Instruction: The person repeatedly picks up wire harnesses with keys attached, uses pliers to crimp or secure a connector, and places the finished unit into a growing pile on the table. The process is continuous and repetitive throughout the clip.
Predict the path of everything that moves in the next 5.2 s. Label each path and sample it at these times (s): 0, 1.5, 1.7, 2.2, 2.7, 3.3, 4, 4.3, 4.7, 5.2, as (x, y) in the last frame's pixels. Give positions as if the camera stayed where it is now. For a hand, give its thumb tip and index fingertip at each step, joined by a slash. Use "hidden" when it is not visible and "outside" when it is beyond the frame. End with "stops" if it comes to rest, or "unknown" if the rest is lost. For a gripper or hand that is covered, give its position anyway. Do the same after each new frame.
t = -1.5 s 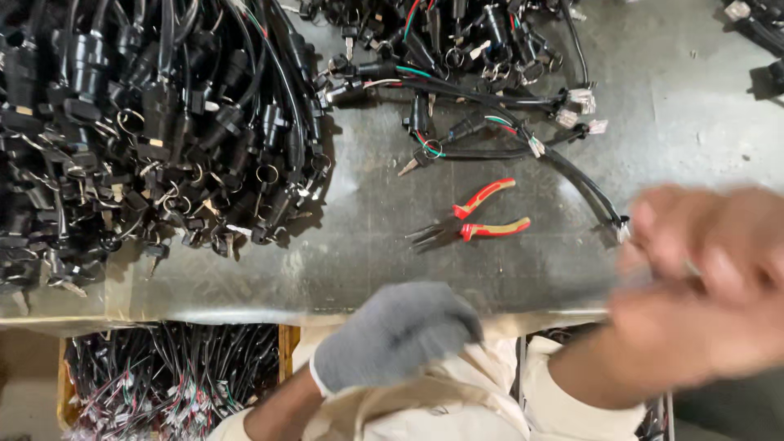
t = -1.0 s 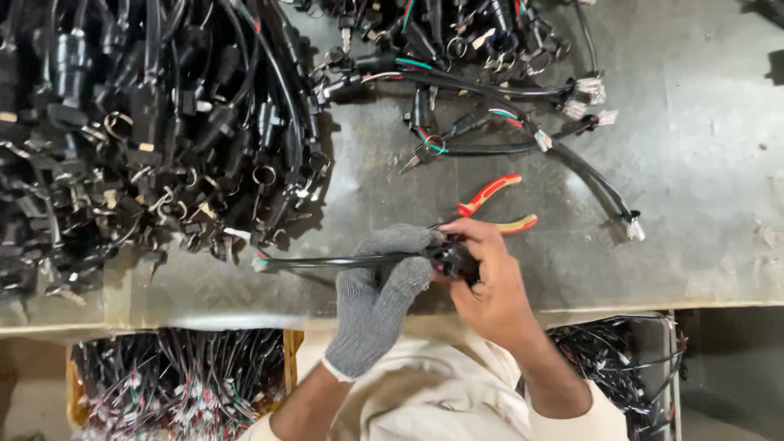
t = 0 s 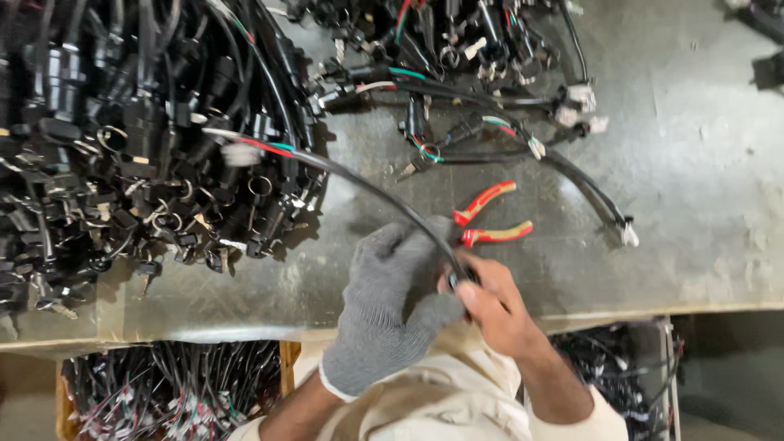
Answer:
red and yellow pliers: (468, 228) (528, 235) (455, 257) (454, 267) (460, 281) (459, 289) (466, 221) stops
black key switch wire harness: (398, 206) (471, 198) (475, 212) (460, 202) (469, 189) (479, 258) hidden hidden hidden hidden
black key switch wire harness: (549, 157) (549, 157) (549, 157) (549, 157) (549, 157) (549, 157) (550, 152) (535, 103) (411, 221) (374, 349)
left hand: (450, 302)/(441, 251) (420, 279)/(446, 260) (409, 282)/(423, 237) (426, 306)/(410, 229) (402, 293)/(406, 242) (431, 332)/(433, 257) (305, 203)/(239, 143) (409, 239)/(392, 191) (407, 293)/(424, 283) (429, 266)/(436, 243)
right hand: (460, 293)/(440, 280) (480, 263)/(474, 227) (458, 278)/(448, 237) (437, 278)/(447, 254) (444, 287)/(458, 267) (429, 288)/(434, 264) (456, 166)/(464, 144) (537, 121)/(524, 116) (473, 219)/(485, 203) (421, 360)/(403, 356)

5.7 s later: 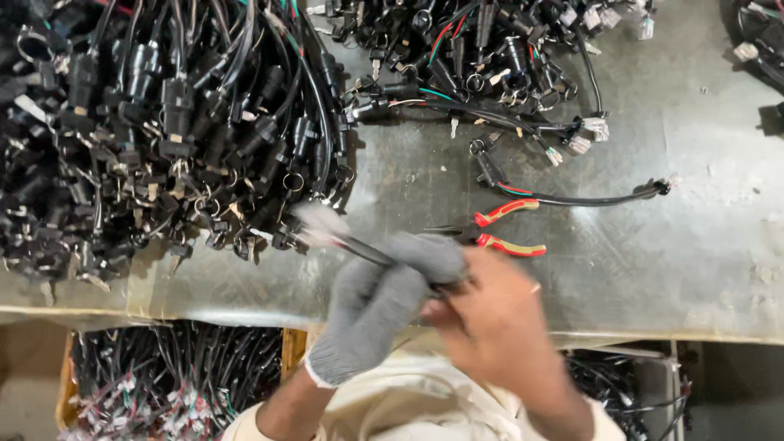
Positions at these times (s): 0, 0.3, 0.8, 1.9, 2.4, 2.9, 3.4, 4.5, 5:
red and yellow pliers: (481, 230) (481, 230) (481, 230) (481, 230) (481, 230) (481, 230) (481, 230) (521, 269) (463, 283)
black key switch wire harness: (410, 272) (554, 356) (542, 281) (375, 244) (373, 240) (405, 211) (402, 269) (477, 228) (474, 232)
left hand: (409, 264)/(429, 265) (544, 377)/(530, 364) (463, 293)/(458, 283) (444, 292)/(426, 229) (436, 293)/(436, 250) (445, 298)/(452, 261) (461, 330)/(466, 317) (415, 279)/(441, 263) (416, 301)/(424, 248)
right hand: (440, 313)/(459, 289) (686, 326)/(621, 358) (723, 232)/(677, 251) (456, 291)/(455, 261) (448, 301)/(448, 272) (453, 302)/(440, 304) (484, 334)/(441, 308) (471, 270)/(474, 257) (455, 281)/(455, 256)

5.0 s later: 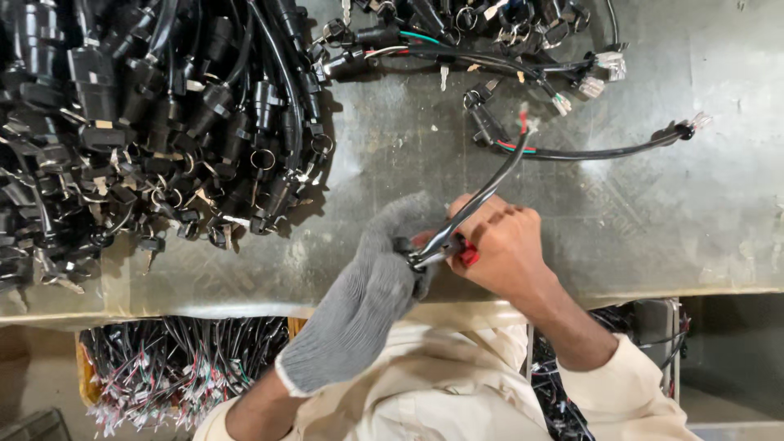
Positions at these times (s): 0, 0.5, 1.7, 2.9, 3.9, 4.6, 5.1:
red and yellow pliers: (463, 251) (461, 253) (468, 270) (458, 213) stops
black key switch wire harness: (472, 206) (456, 175) (486, 255) hidden hidden hidden hidden
black key switch wire harness: (573, 154) (573, 154) (573, 154) (577, 139) (565, 146) (568, 140) (596, 141)
left hand: (412, 279)/(417, 219) (430, 278)/(411, 217) (432, 305)/(435, 243) (412, 274)/(388, 217) (411, 258)/(391, 209) (409, 273)/(389, 218) (404, 267)/(399, 215)
right hand: (454, 247)/(453, 221) (444, 262)/(458, 240) (441, 279)/(451, 259) (522, 141)/(525, 135) (512, 165)/(516, 154) (522, 157)/(522, 148) (556, 162)/(554, 158)

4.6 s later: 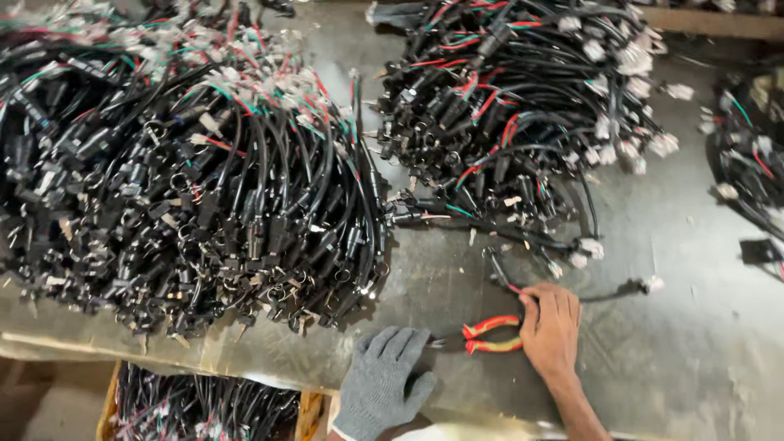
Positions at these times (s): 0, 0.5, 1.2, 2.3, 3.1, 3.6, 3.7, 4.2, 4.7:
black key switch wire harness: (561, 298) (576, 314) (524, 373) outside (469, 351) (404, 362) (407, 356) (437, 314) (430, 375)
left hand: (428, 378)/(419, 329) (427, 375)/(429, 334) (460, 388)/(469, 375) outside (451, 379)/(465, 378) (471, 384)/(455, 325) (477, 389)/(461, 319) (476, 377)/(470, 346) (473, 434)/(477, 415)
right hand: (527, 297)/(528, 290) (551, 312)/(548, 310) (532, 352)/(498, 350) outside (526, 328)/(486, 313) (488, 376)/(482, 347) (492, 380)/(487, 352) (482, 368)/(467, 358) (478, 412)/(448, 382)

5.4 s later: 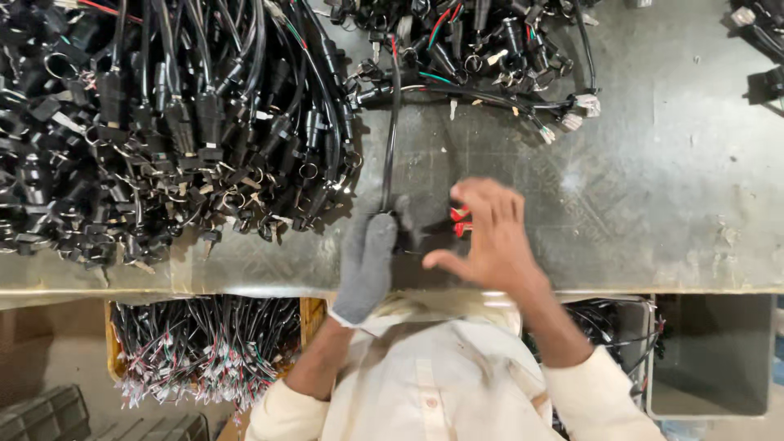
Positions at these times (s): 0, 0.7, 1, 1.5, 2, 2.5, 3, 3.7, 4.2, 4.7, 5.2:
red and yellow pliers: (459, 220) (466, 248) (467, 257) (471, 268) (482, 284) (469, 285) (466, 280) (480, 201) stops
black key switch wire harness: (391, 147) (488, 190) (479, 230) (477, 196) (476, 203) (481, 205) (470, 237) (320, 50) hidden hidden hidden
key switch harness with green wire: (475, 88) (475, 88) (475, 88) (475, 88) (475, 88) (475, 88) (475, 88) (459, 110) (484, 144) (486, 129) (486, 129)
key switch harness with white and red wires: (448, 93) (448, 93) (448, 93) (448, 93) (448, 93) (448, 93) (448, 93) (438, 116) (464, 151) (472, 133) (472, 133)
left hand: (400, 227)/(409, 208) (424, 254)/(439, 226) (454, 258)/(458, 226) (449, 293)/(431, 237) (439, 289)/(434, 247) (439, 295)/(435, 245) (448, 294)/(435, 250) (367, 139)/(358, 87) (330, 136)/(323, 107) (337, 136)/(320, 111) (339, 135)/(322, 110)
right hand: (432, 263)/(455, 202) (465, 258)/(458, 224) (451, 258)/(457, 240) (450, 271)/(461, 257) (467, 284)/(480, 273) (447, 290)/(461, 271) (446, 277)/(454, 257) (453, 113)/(460, 100) (487, 158)/(494, 135) unknown

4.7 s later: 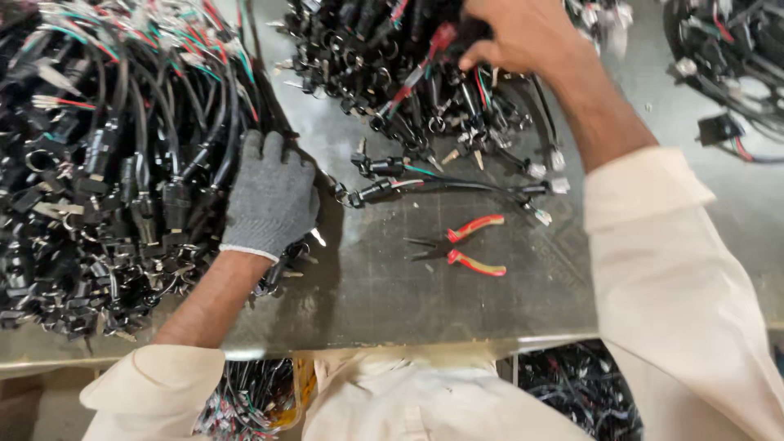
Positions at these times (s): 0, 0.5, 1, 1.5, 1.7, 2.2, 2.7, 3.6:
key switch harness with green wire: (456, 181) (456, 181) (456, 181) (441, 201) (448, 213) (433, 168) (428, 168) (440, 168)
key switch harness with white and red wires: (441, 187) (441, 187) (436, 201) (432, 214) (431, 218) (439, 198) stops
bunch of key switch harnesses: hidden (506, 102) (421, 184) (446, 224) (450, 233) (455, 244) (455, 244) (437, 185)
left hand: (314, 192)/(297, 170) (317, 191)/(299, 168) (314, 190)/(299, 164) (405, 250)/(410, 202) (401, 249)/(414, 222) (403, 265)/(418, 240) (399, 262)/(417, 237) (406, 207)/(407, 183)

